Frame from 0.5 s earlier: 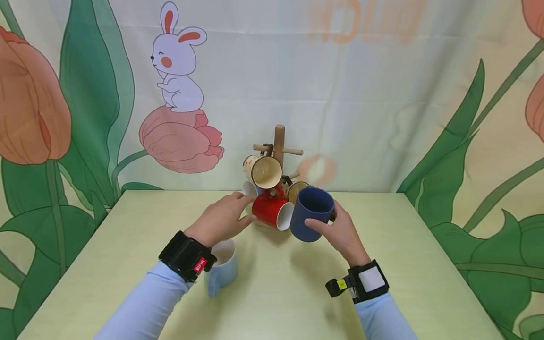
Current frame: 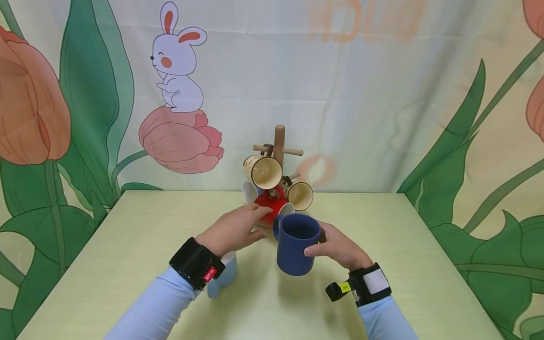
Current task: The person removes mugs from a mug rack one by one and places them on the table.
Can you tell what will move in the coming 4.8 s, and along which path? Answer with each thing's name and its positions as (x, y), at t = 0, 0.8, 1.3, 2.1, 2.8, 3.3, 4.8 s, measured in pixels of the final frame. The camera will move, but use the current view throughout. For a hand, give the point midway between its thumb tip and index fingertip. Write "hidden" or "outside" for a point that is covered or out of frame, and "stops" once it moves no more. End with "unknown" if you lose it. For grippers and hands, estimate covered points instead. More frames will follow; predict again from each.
dark blue mug: (298, 244) (291, 275) (293, 270) (273, 229) (216, 198) (182, 218) (186, 260)
left hand: (264, 220) (267, 256) (268, 256) (250, 233) (205, 212) (175, 229) (182, 266)
right hand: (289, 230) (283, 257) (287, 250) (303, 247) (305, 249) stops

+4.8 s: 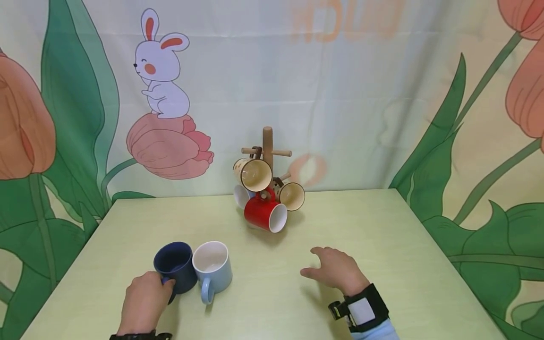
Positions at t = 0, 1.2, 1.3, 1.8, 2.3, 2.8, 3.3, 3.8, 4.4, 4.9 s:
left hand: (174, 273) (180, 248) (186, 240) (210, 217) (220, 194) (229, 170) (237, 156) (245, 157) stops
right hand: (297, 252) (298, 247) (298, 246) (299, 234) (296, 212) (289, 181) (279, 162) stops

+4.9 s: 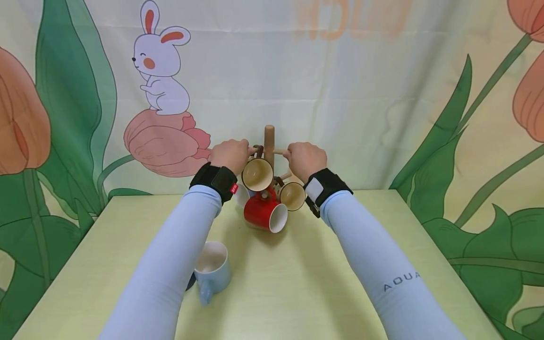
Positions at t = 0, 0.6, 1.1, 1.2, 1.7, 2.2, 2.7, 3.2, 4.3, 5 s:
cream spotted mug: (257, 173) (262, 175) (263, 176) (264, 176) (266, 177) (270, 180) (267, 180) (260, 183) (256, 182) (262, 183)
wooden mug rack: (269, 164) (268, 162) (267, 160) (267, 160) (265, 159) (265, 157) (264, 159) (264, 153) (264, 147) (263, 164)
left hand: (246, 155) (246, 158) (248, 161) (249, 161) (253, 165) (256, 166) (252, 167) (235, 148) (246, 149) (244, 151)
right hand: (279, 158) (279, 156) (278, 153) (277, 152) (277, 149) (275, 149) (276, 146) (256, 165) (256, 165) (264, 168)

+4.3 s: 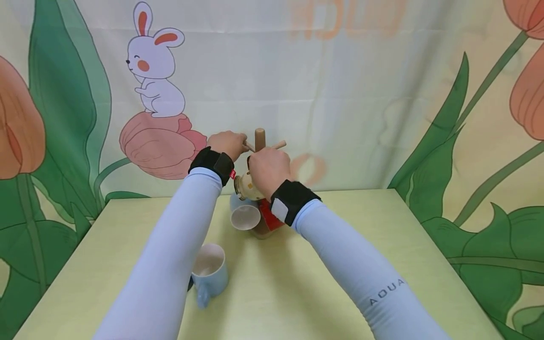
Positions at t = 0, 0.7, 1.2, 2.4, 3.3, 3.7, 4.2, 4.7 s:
cream spotted mug: (252, 184) (259, 185) (267, 183) (277, 181) (280, 176) stops
wooden mug rack: (260, 148) (260, 165) (261, 166) (262, 173) stops
left hand: (243, 151) (241, 152) (239, 155) (241, 161) (244, 161) (244, 162) (244, 164) (237, 169)
right hand: (253, 167) (261, 169) (270, 170) (275, 166) (278, 159) (279, 157) (279, 159) (281, 164)

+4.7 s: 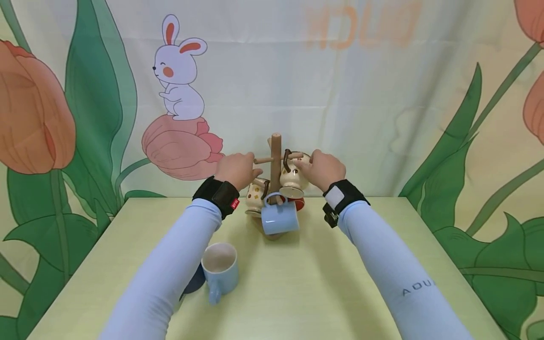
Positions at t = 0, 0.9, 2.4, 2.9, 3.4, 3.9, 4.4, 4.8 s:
cream spotted mug: (293, 177) (294, 176) (310, 170) (315, 177) (317, 198) (314, 212) (304, 224) (295, 228)
left hand: (251, 170) (239, 199) (239, 202) (244, 205) (248, 204) (255, 213) (267, 227) (269, 236)
right hand: (294, 166) (291, 172) (300, 165) (305, 172) (307, 189) (306, 202) (297, 213) (289, 220)

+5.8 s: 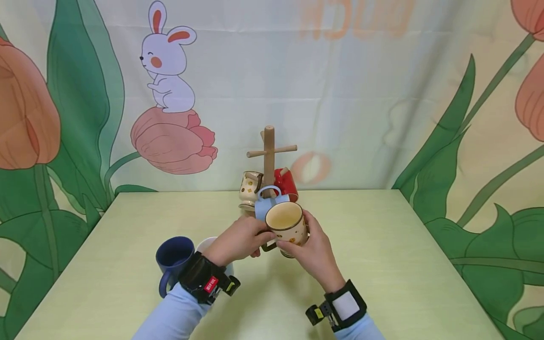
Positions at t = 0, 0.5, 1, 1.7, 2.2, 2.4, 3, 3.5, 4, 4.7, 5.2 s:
cream spotted mug: (286, 227) (285, 227) (277, 219) (257, 215) (218, 205) (197, 203) (146, 217) (132, 241) (137, 257) stops
left hand: (269, 232) (267, 230) (261, 223) (245, 220) (211, 210) (192, 208) (145, 224) (133, 245) (137, 260) (143, 265) (145, 267)
right hand: (281, 218) (280, 219) (285, 218) (292, 218) (291, 224) (292, 231) (293, 252) stops

